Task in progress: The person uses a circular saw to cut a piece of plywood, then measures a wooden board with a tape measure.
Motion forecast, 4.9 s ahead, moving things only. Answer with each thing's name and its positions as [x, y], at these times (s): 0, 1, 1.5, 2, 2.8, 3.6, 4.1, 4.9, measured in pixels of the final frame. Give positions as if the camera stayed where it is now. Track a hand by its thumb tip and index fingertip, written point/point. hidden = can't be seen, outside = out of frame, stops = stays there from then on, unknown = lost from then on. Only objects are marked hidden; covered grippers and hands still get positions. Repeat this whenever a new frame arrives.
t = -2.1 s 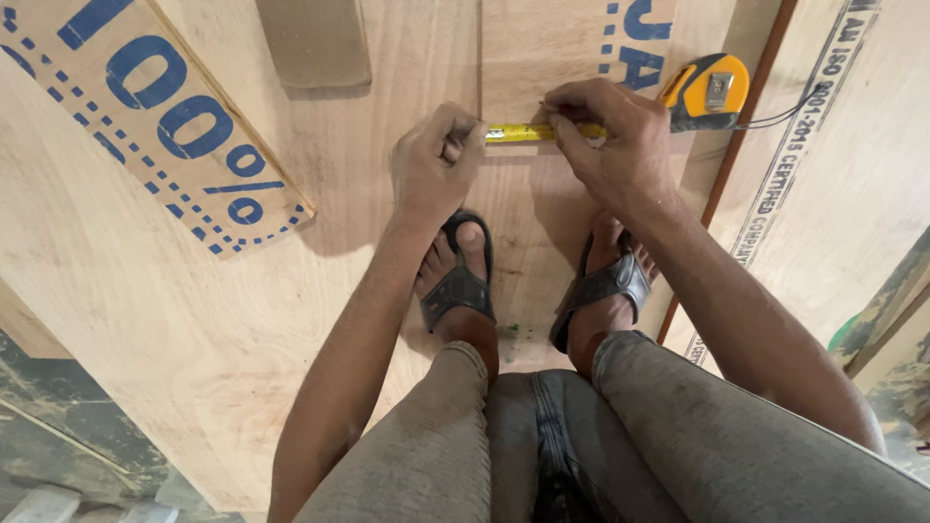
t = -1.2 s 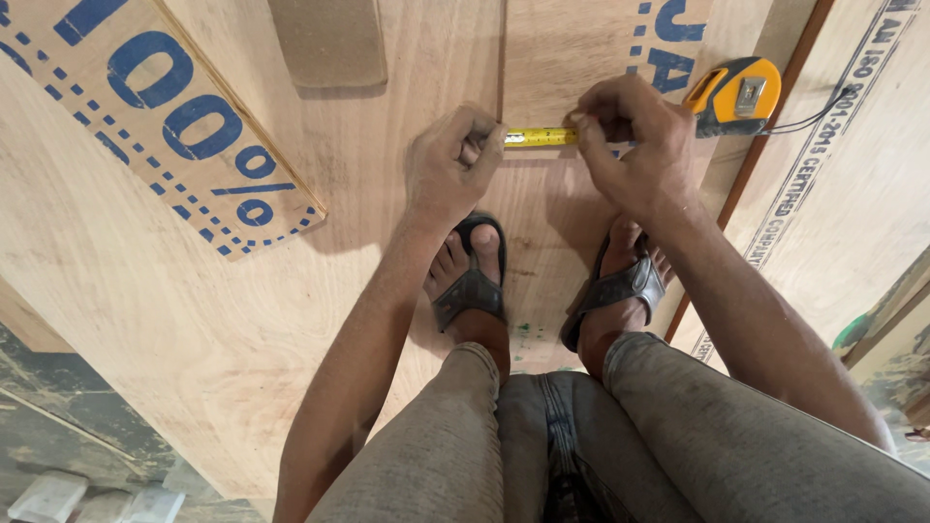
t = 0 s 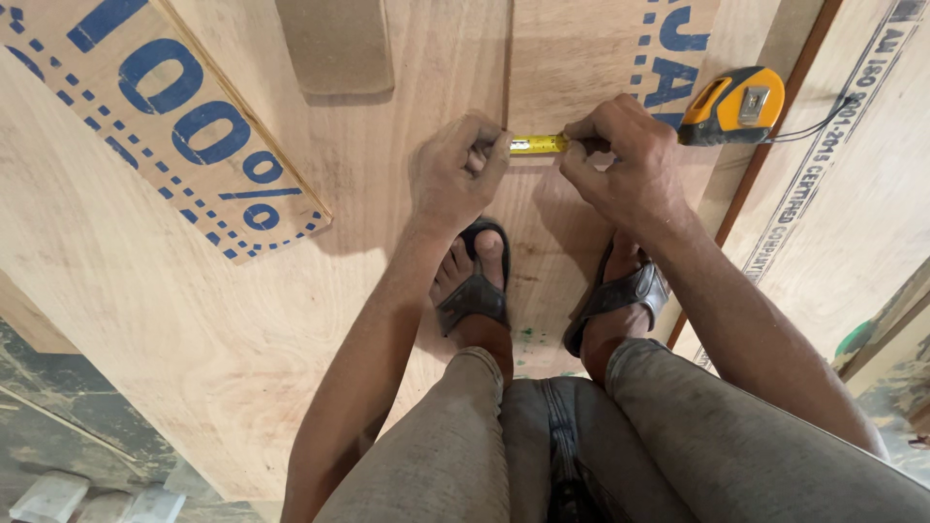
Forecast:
small red marking tool: [596, 145] [599, 145] [597, 146] [597, 145] [596, 145] [694, 88] [760, 49] hidden
left hand: [509, 137]/[498, 143] [508, 137]/[500, 143] [510, 137]/[498, 142] [508, 136]/[498, 142] [507, 137]/[496, 141] [524, 140]/[498, 146] [519, 127]/[495, 140] outside
right hand: [574, 145]/[580, 138] [576, 140]/[581, 134] [574, 140]/[579, 135] [575, 137]/[577, 131] [576, 141]/[580, 134] [684, 159]/[768, 47] [708, 154]/[751, 64] unknown

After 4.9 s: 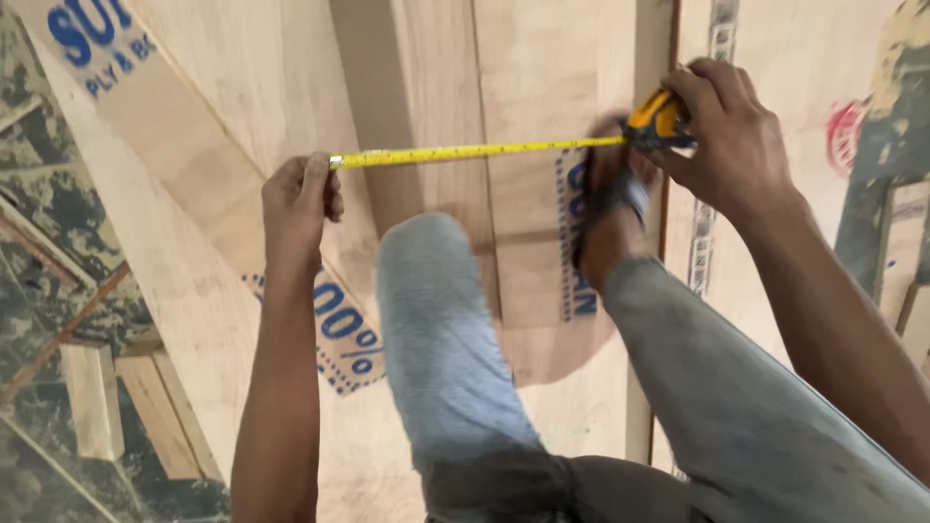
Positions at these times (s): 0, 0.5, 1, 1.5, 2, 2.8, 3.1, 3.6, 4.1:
yellow and black tape measure: [660, 121] outside outside outside outside outside outside outside outside
small red marking tool: [683, 68] outside hidden hidden hidden hidden hidden hidden hidden
left hand: [323, 154]/[336, 175] outside outside outside outside outside outside outside outside
right hand: [648, 145]/[673, 80] outside outside outside outside outside outside outside outside

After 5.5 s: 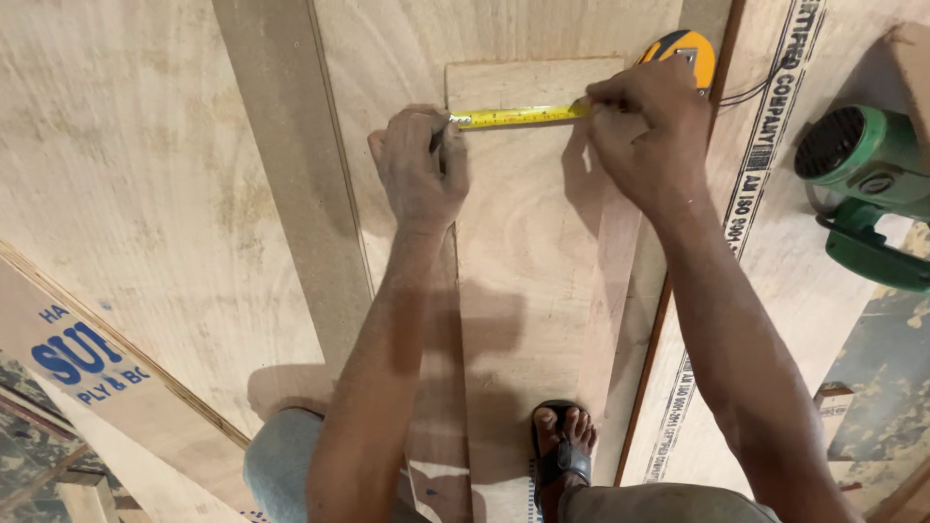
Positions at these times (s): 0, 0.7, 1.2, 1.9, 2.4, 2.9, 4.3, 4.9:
yellow and black tape measure: [680, 61] [679, 63] [679, 61] [680, 63] [680, 62] [681, 63] outside outside
left hand: [454, 127]/[447, 129] [452, 127]/[449, 127] [452, 127]/[447, 126] [452, 127]/[448, 124] [452, 127]/[448, 124] [454, 128]/[448, 125] [404, 465]/[393, 449] outside/[415, 512]
right hand: [605, 107]/[599, 97] [594, 109]/[591, 98] [594, 110]/[591, 97] [595, 108]/[592, 96] [595, 108]/[592, 95] [604, 103]/[602, 91] outside outside

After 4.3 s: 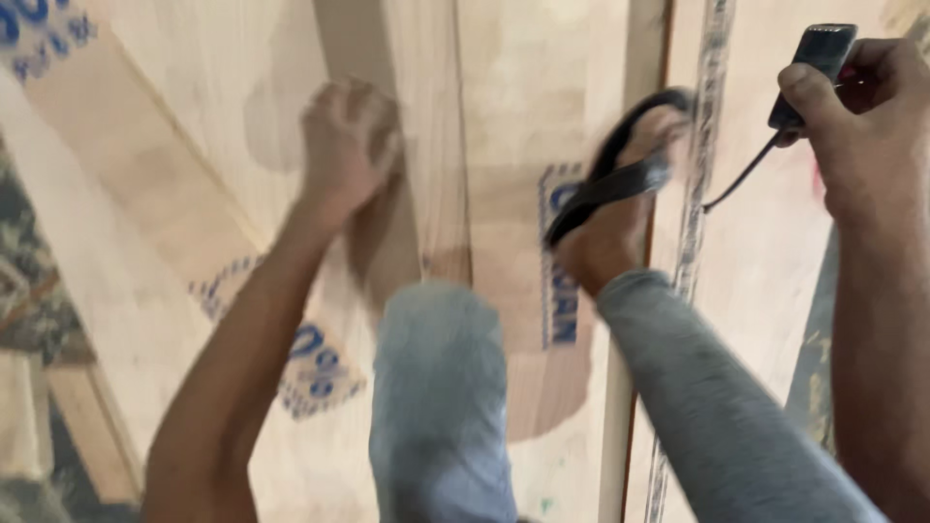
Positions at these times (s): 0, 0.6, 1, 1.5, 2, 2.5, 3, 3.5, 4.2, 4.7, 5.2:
yellow and black tape measure: [814, 76] [426, 319] [413, 321] stops
plywood board printed GURJAN: [526, 131] [526, 131] [509, 178] [544, 110] [578, 89] [581, 83] [582, 124] [589, 150] [622, 118] stops
long brown wooden strip: [360, 65] [360, 65] [360, 65] [360, 65] [360, 65] [360, 65] [360, 65] [360, 65] [333, 140] [492, 190] [594, 222]
left hand: [395, 134]/[382, 93] [420, 303]/[409, 275] [505, 361]/[496, 292] [536, 383]/[544, 320] [567, 344]/[568, 274] [568, 308]/[572, 236] [541, 299]/[536, 235] [549, 294]/[551, 257] [377, 237]/[295, 233] [526, 302]/[506, 279] [579, 350]/[563, 333]
right hand: [781, 84]/[821, 65] [430, 349]/[439, 301] [581, 314]/[597, 292] [604, 318]/[621, 310] [634, 281]/[646, 266] [644, 251]/[652, 228] [657, 257]/[654, 238] [652, 266]/[648, 248] [697, 278]/[697, 261] [549, 305]/[540, 291] [599, 346]/[610, 331]

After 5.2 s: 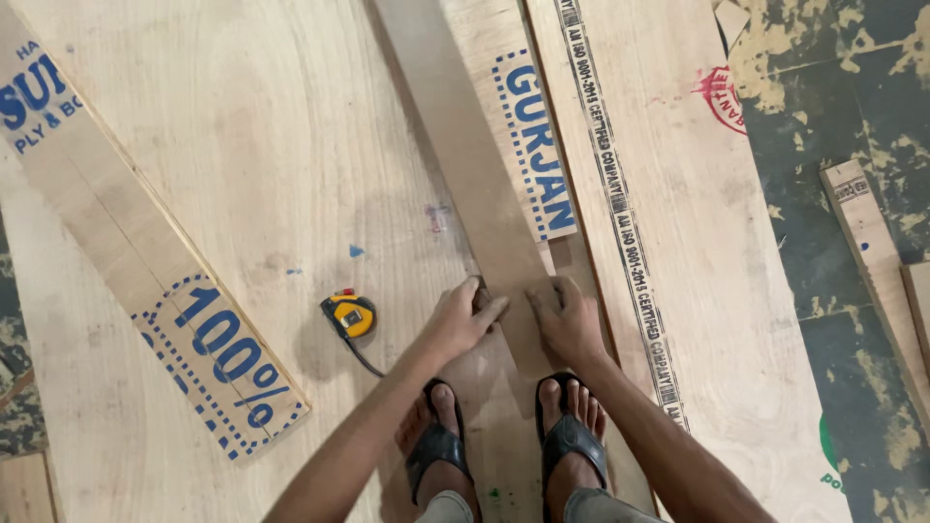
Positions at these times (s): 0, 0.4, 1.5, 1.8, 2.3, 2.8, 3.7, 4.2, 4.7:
long brown wooden strip: [468, 145] [532, 72] outside [542, 2] [541, 9] [554, 45] [567, 76] [567, 65] outside
left hand: [502, 293]/[489, 288] [436, 227]/[426, 225] [483, 200]/[469, 167] [485, 198]/[469, 166] [484, 198]/[466, 169] [486, 196]/[468, 165] [485, 196]/[469, 170] [483, 171]/[466, 147] [502, 74]/[488, 51]
right hand: [530, 293]/[545, 285] [555, 277]/[569, 274] [543, 242]/[554, 245] [546, 238]/[555, 243] [545, 237]/[555, 243] [552, 255]/[557, 251] [554, 261]/[556, 246] [565, 258]/[565, 246] [597, 138]/[609, 108]

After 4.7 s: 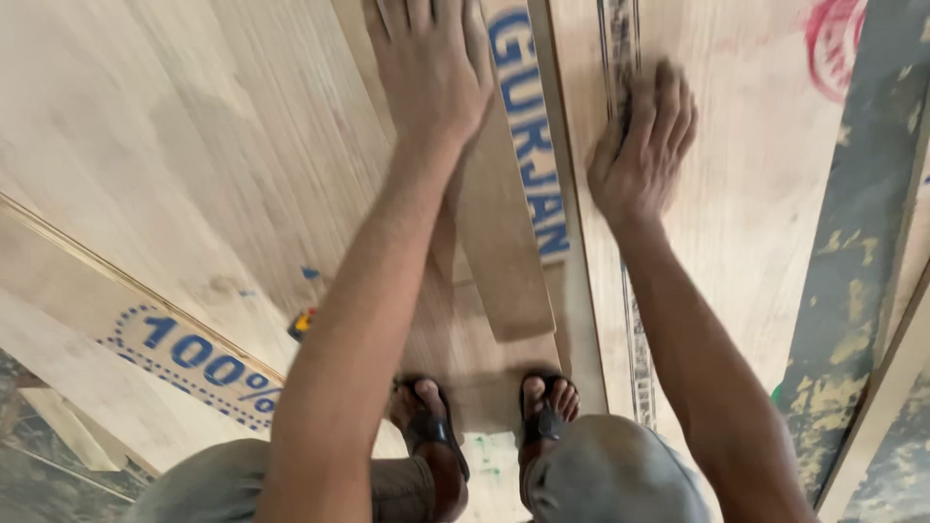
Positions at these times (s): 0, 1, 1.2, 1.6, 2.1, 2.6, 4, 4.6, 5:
long brown wooden strip: [487, 160] outside outside outside outside outside [493, 115] stops
green circular saw: hidden outside outside outside outside outside outside [670, 310] [653, 299]
left hand: [475, 16]/outside outside outside outside outside outside outside [524, 199]/[486, 54] [522, 201]/[485, 57]
right hand: [616, 117]/[643, 71] outside outside outside outside outside outside [663, 376]/[679, 367] [639, 359]/[657, 354]

